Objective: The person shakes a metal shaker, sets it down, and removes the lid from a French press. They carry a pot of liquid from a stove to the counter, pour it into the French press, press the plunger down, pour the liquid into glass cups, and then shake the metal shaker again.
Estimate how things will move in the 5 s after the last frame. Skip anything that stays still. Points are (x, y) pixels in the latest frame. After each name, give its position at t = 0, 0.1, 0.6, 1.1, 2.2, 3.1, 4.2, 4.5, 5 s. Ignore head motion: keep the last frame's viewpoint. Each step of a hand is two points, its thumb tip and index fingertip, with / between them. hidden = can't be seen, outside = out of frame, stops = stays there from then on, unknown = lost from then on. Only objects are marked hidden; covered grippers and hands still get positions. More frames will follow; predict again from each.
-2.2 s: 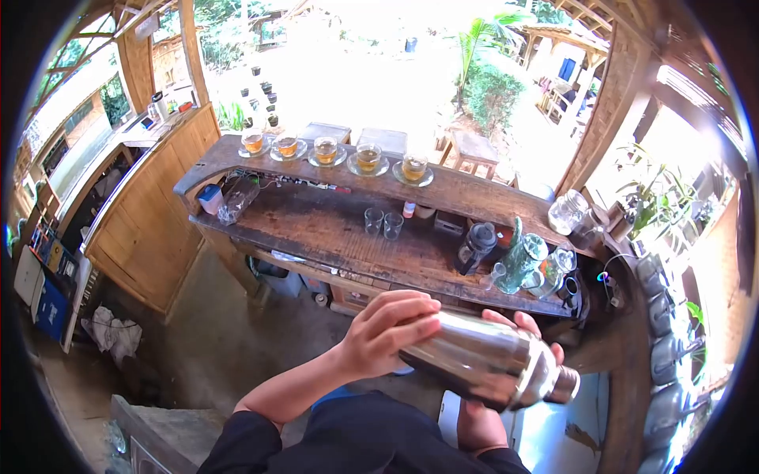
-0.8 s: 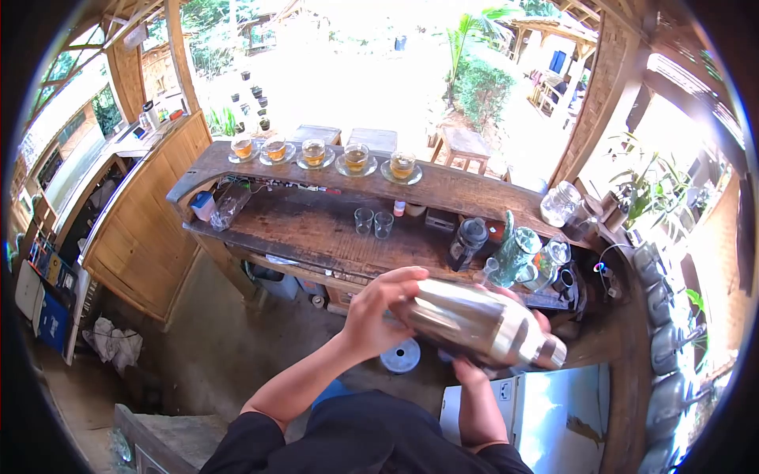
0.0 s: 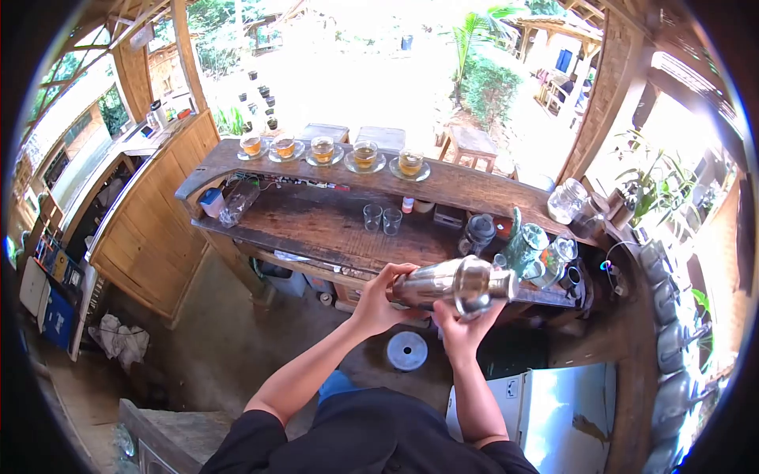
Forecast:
stainless steel cocktail shaker: (453, 287) (465, 293) (460, 299) (474, 298) (493, 332) (456, 300) (484, 347) (445, 293) (448, 298)
left hand: (424, 309)/(418, 266) (426, 313)/(421, 266) (419, 314)/(414, 267) (421, 307)/(428, 255) (416, 312)/(447, 286) (408, 318)/(411, 269) (417, 331)/(447, 312) (409, 322)/(410, 273) (421, 318)/(406, 275)
right hand: (434, 306)/(497, 276) (450, 317)/(514, 285) (427, 325)/(506, 285) (450, 324)/(523, 278) (523, 365)/(564, 305) (424, 325)/(493, 276) (540, 362)/(548, 298) (420, 316)/(483, 276) (422, 320)/(483, 278)

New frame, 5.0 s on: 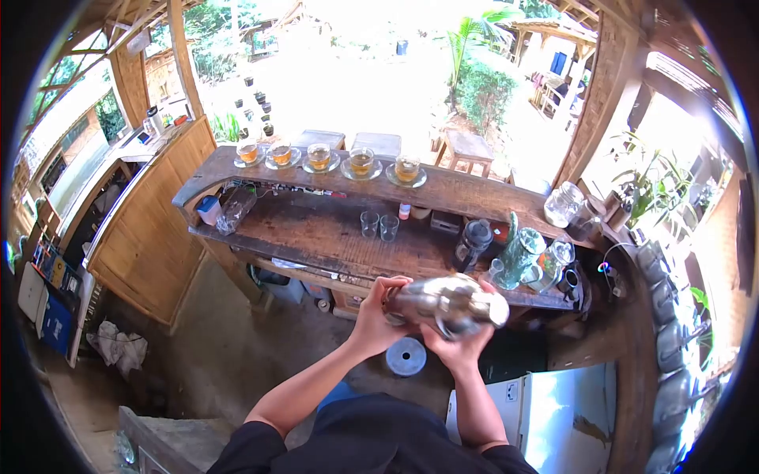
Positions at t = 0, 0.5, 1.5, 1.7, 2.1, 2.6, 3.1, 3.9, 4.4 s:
stainless steel cocktail shaker: (446, 305) (447, 300) (443, 301) (483, 333) (490, 325) (486, 328) (497, 334) (444, 298) (447, 297)
left hand: (419, 325)/(404, 283) (421, 330)/(409, 283) (420, 334)/(404, 293) (426, 336)/(423, 293) (424, 329)/(434, 289) (426, 327)/(431, 287) (438, 336)/(444, 298) (413, 329)/(407, 283) (418, 325)/(414, 283)
right hand: (421, 327)/(481, 285) (425, 324)/(479, 278) (422, 325)/(477, 278) (459, 381)/(558, 317) (473, 373)/(548, 297) (487, 361)/(537, 292) (483, 382)/(567, 307) (423, 321)/(480, 277) (423, 319)/(482, 276)

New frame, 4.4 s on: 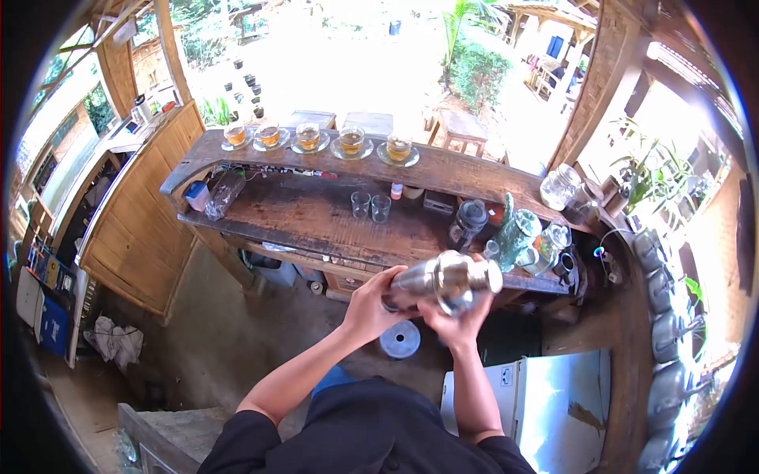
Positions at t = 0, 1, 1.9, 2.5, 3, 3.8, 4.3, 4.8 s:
left hand: (411, 312)/(406, 267) (405, 317)/(400, 271) (407, 320)/(404, 275) (421, 316)/(414, 268) (415, 314)/(410, 262) (418, 313)/(412, 264) (419, 321)/(401, 280) (427, 322)/(410, 276)
right hand: (416, 307)/(479, 261) (407, 306)/(468, 259) (411, 298)/(454, 259) (425, 308)/(491, 265) (422, 308)/(487, 263) (414, 303)/(477, 260) stops

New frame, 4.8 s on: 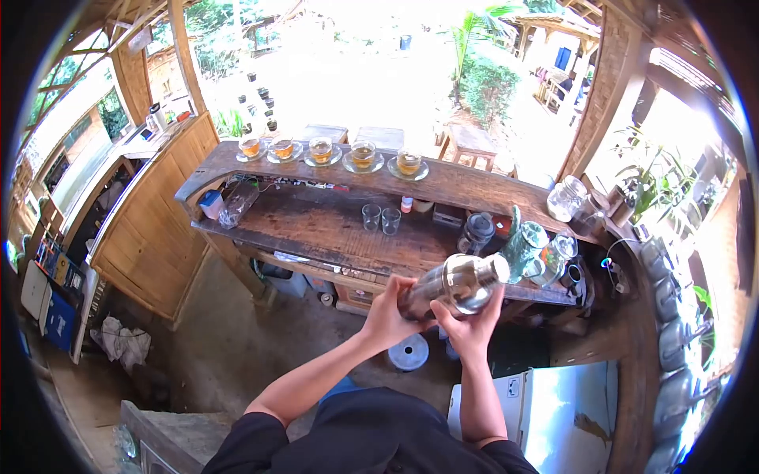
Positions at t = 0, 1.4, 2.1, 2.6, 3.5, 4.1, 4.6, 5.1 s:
stainless steel cocktail shaker: (453, 287) (454, 291) (495, 329) (506, 349) (510, 352) (320, 371) (244, 361) (251, 347)
left hand: (432, 327)/(417, 283) (423, 322)/(411, 279) (434, 328)/(441, 281) (446, 337)/(463, 301) (458, 349)/(482, 302) (312, 337)/(308, 301) (253, 330)/(242, 301) (257, 314)/(246, 285)
right hand: (433, 307)/(484, 267) (428, 307)/(490, 272) (487, 360)/(535, 296) (481, 402)/(563, 333) (488, 387)/(570, 343) (286, 402)/(400, 369) (212, 374)/(287, 367) (207, 369)/(313, 384)

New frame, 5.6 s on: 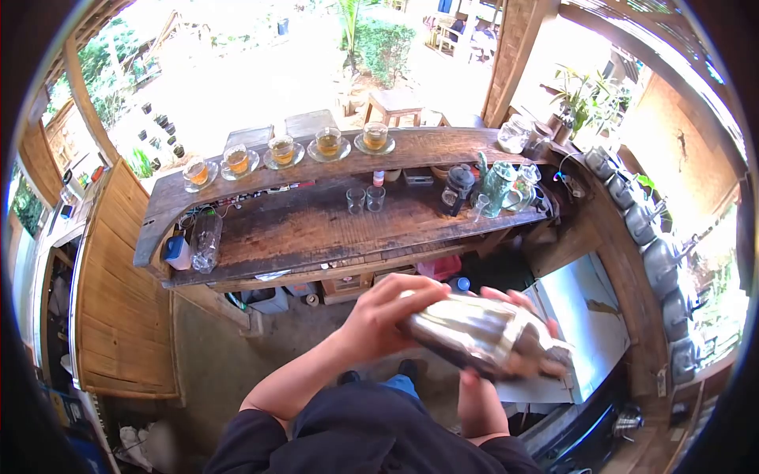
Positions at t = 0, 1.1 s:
stainless steel cocktail shaker: (484, 337) (441, 298)
left hand: (425, 330)/(445, 287) (416, 321)/(413, 281)
right hand: (475, 355)/(530, 294) (412, 318)/(488, 274)

